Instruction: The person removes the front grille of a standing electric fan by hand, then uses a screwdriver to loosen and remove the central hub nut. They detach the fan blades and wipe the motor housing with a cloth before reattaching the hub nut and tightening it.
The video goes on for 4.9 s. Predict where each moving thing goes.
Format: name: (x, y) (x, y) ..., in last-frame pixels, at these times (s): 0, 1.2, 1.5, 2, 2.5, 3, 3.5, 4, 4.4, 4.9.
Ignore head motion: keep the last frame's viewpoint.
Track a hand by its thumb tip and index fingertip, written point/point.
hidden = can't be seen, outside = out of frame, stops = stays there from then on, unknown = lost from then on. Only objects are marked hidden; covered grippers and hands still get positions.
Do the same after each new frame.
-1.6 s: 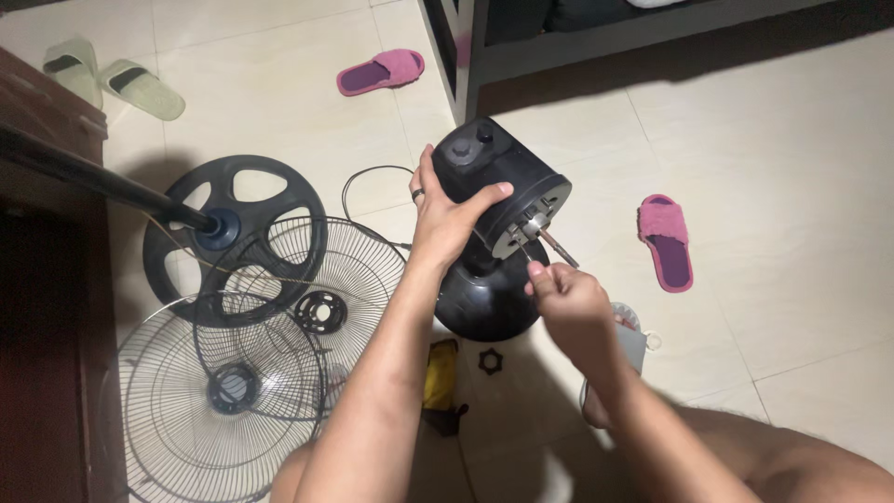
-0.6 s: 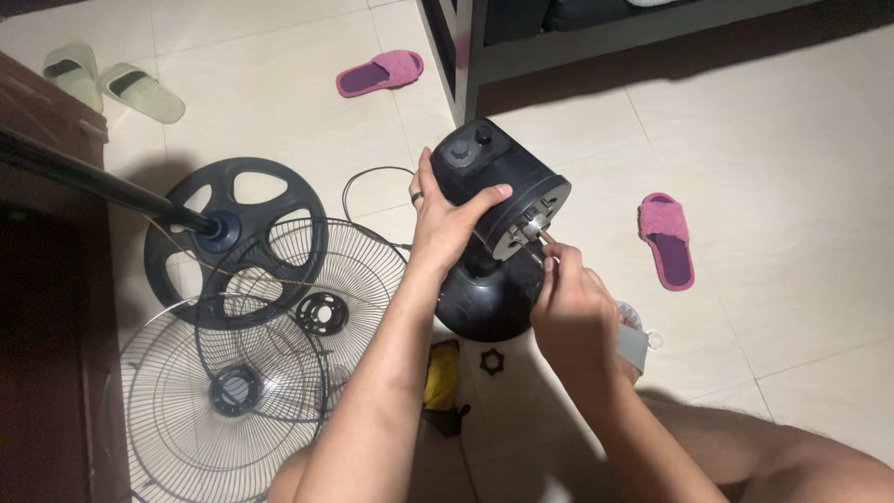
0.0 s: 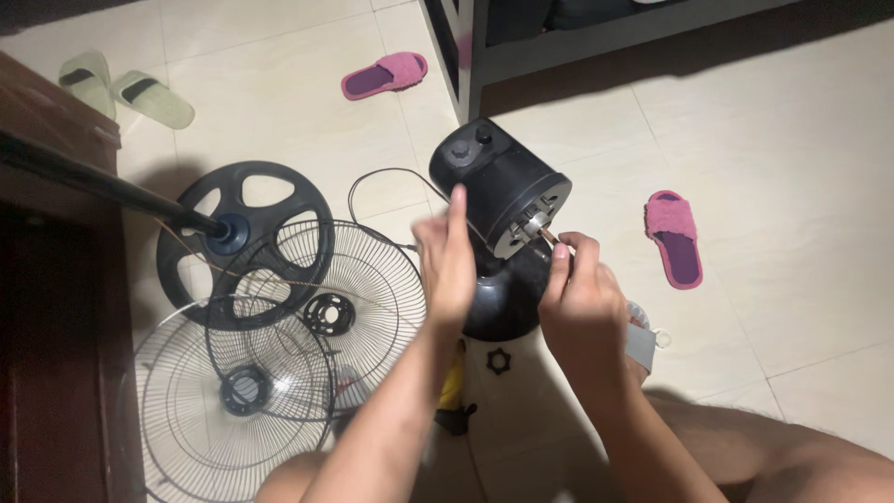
small screwdriver: (548, 257) (545, 260) (547, 265) (544, 269) (547, 265) (546, 266) (553, 273) (583, 285) (603, 263) (597, 237)
left hand: (456, 198)/(442, 219) (513, 246)/(525, 242) (508, 251)/(522, 244) (511, 246)/(521, 242) (512, 248)/(521, 244) (514, 245)/(519, 244) (510, 244)/(517, 242) (508, 245)/(513, 246) (509, 228)/(509, 234) (496, 226)/(497, 232)
right hand: (560, 250)/(564, 244) (551, 267)/(557, 255) (551, 270)/(552, 253) (546, 276)/(550, 264) (550, 271)/(552, 256) (549, 271)/(551, 258) (553, 279)/(554, 268) (589, 291)/(590, 281) (606, 265)/(603, 255) (612, 242)/(607, 230)

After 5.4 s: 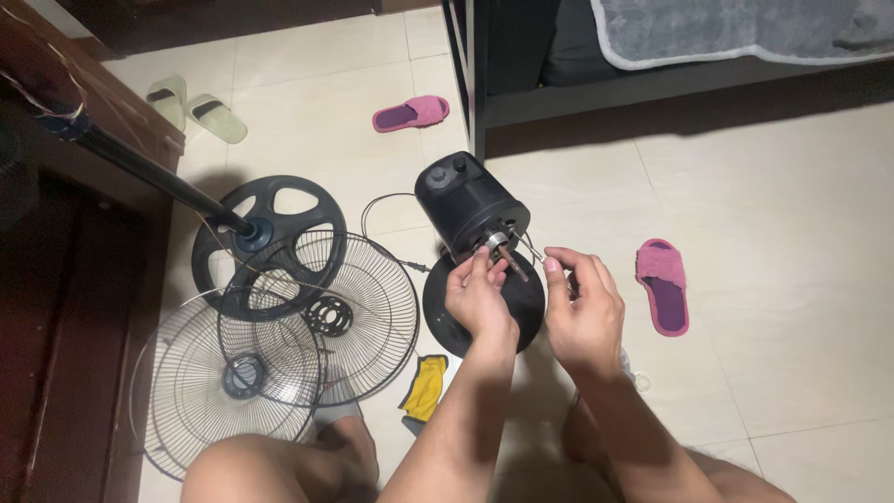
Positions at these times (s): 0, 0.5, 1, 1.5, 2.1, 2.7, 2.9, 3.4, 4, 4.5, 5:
small screwdriver: (542, 258) (544, 255) (560, 240) (560, 243) (538, 261) (537, 260) (537, 260) (535, 262) (531, 264) (523, 255) (520, 253)
left hand: (481, 248)/(480, 256) (474, 254)/(483, 253) (467, 281)/(476, 282) (489, 135)/(480, 132) (483, 167)/(477, 170) (480, 174)/(477, 173) (481, 174)/(477, 174) (481, 171)/(476, 173) (485, 170)/(478, 171) stops
right hand: (551, 260)/(552, 251) (553, 256)/(555, 249) (567, 246)/(567, 250) (567, 255)/(568, 252) (545, 263)/(540, 276) (545, 260)/(540, 273) (545, 262)/(539, 276) (542, 262)/(543, 274) (544, 261)/(527, 280) (530, 253)/(527, 267) (527, 246)/(526, 279)

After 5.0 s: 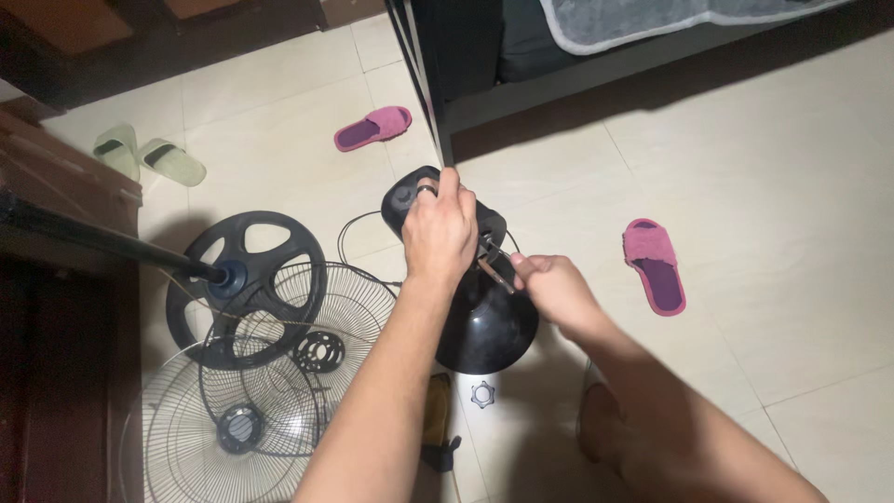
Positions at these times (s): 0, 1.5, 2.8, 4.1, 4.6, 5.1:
right hand: (516, 251)/(521, 285) (517, 249)/(530, 269) (520, 254)/(523, 264) (522, 262)/(527, 242) stops

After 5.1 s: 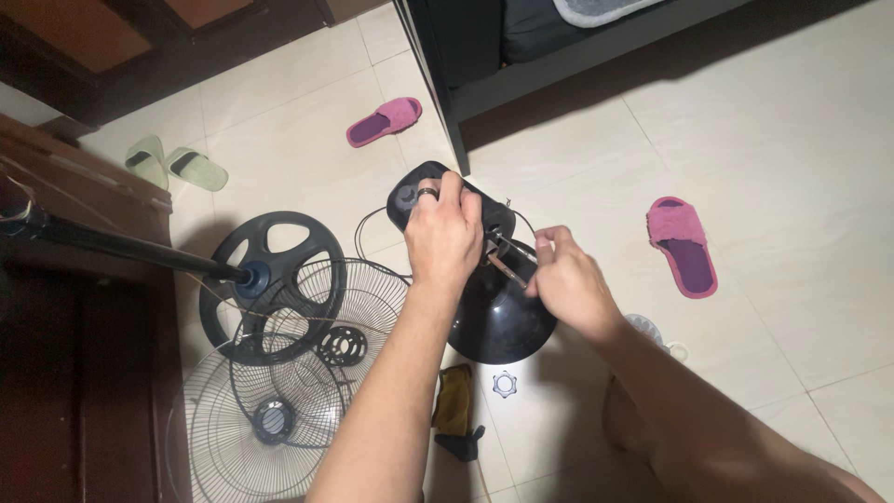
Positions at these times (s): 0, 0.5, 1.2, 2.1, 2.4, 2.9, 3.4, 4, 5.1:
small screwdriver: (528, 254) (529, 254) (514, 239) (510, 237) hidden hidden hidden hidden hidden
black round motor cover: (494, 232) (494, 232) (494, 232) (494, 232) (473, 237) (478, 239) (479, 240) (484, 249) (542, 299)
left hand: (466, 191)/(457, 189) (466, 191)/(457, 190) (404, 235)/(412, 227) (489, 300)/(483, 304) (499, 297)/(493, 294) (497, 298)/(505, 286) (487, 298)/(498, 285) (430, 300)/(457, 310) (516, 318)/(522, 359)
right hand: (538, 241)/(541, 233) (536, 240)/(545, 223) (520, 232)/(524, 253) (512, 228)/(518, 241) (495, 226)/(510, 230) (506, 232)/(510, 233) (505, 234)/(509, 237) (513, 238)/(514, 241) (574, 261)/(569, 273)

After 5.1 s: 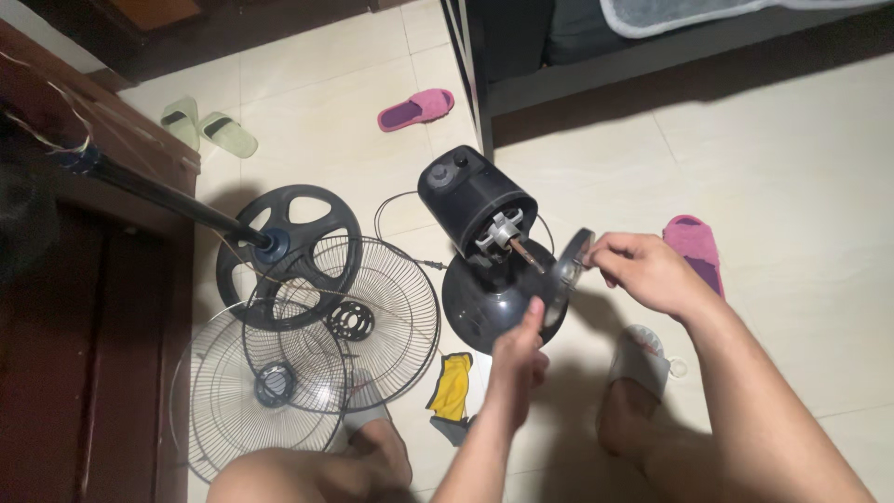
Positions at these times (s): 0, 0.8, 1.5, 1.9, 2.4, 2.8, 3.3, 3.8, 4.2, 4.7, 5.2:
black round motor cover: (566, 277) (604, 265) (573, 300) (582, 308) (577, 283) (570, 274) (582, 279) (578, 278) (580, 275) (585, 268) (586, 266)
yellow and gray cloth: (451, 391) (448, 387) (447, 384) (451, 373) (502, 267) (501, 314) (506, 293) (478, 267) (475, 330) (505, 194) (401, 274)
left hand: (532, 303)/(532, 344) (454, 331)/(474, 323) (443, 400)/(427, 409) (456, 379)/(443, 386) (491, 270)/(492, 282) (498, 317)/(489, 341) (480, 290)/(489, 286) (457, 250)/(459, 268) (461, 309)/(463, 330) (504, 171)/(477, 169) (395, 256)/(386, 270)
right hand: (595, 256)/(588, 269) (622, 282)/(620, 297) (597, 305)/(599, 308) (598, 313)/(602, 319) (594, 285)/(597, 303) (592, 279)/(593, 291) (602, 282)/(600, 294) (604, 285)/(597, 295) (604, 279)/(597, 290) (608, 267)/(600, 282) (607, 263)/(601, 277)

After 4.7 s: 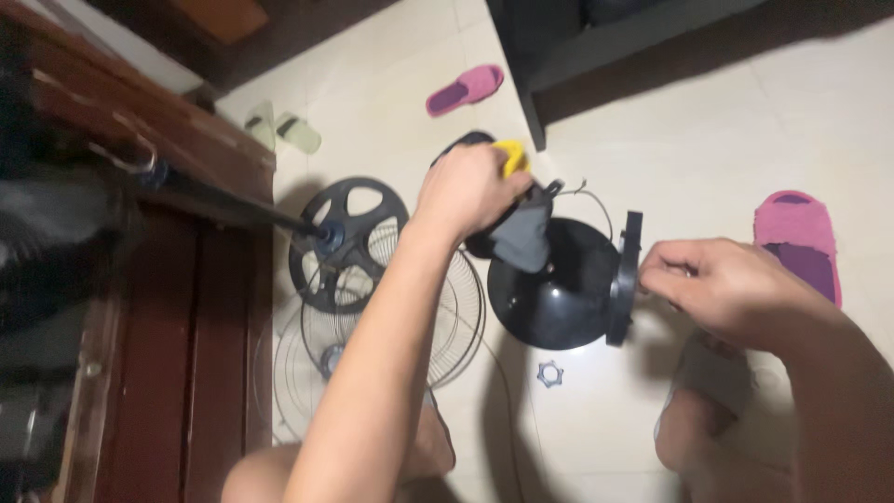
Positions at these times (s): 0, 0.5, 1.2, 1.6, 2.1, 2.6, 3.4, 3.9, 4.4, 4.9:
yellow and gray cloth: (518, 203) (427, 287) (446, 175) (425, 202) (459, 161) (448, 172) (445, 187) (444, 189) (443, 203) (469, 264)
left hand: (525, 173)/(500, 172) (423, 268)/(420, 280) (435, 171)/(430, 183) (419, 181)/(410, 196) (460, 149)/(436, 150) (444, 168)/(445, 168) (449, 169)/(456, 174) (445, 173)/(454, 179) (442, 188)/(450, 212) (458, 254)/(465, 267)

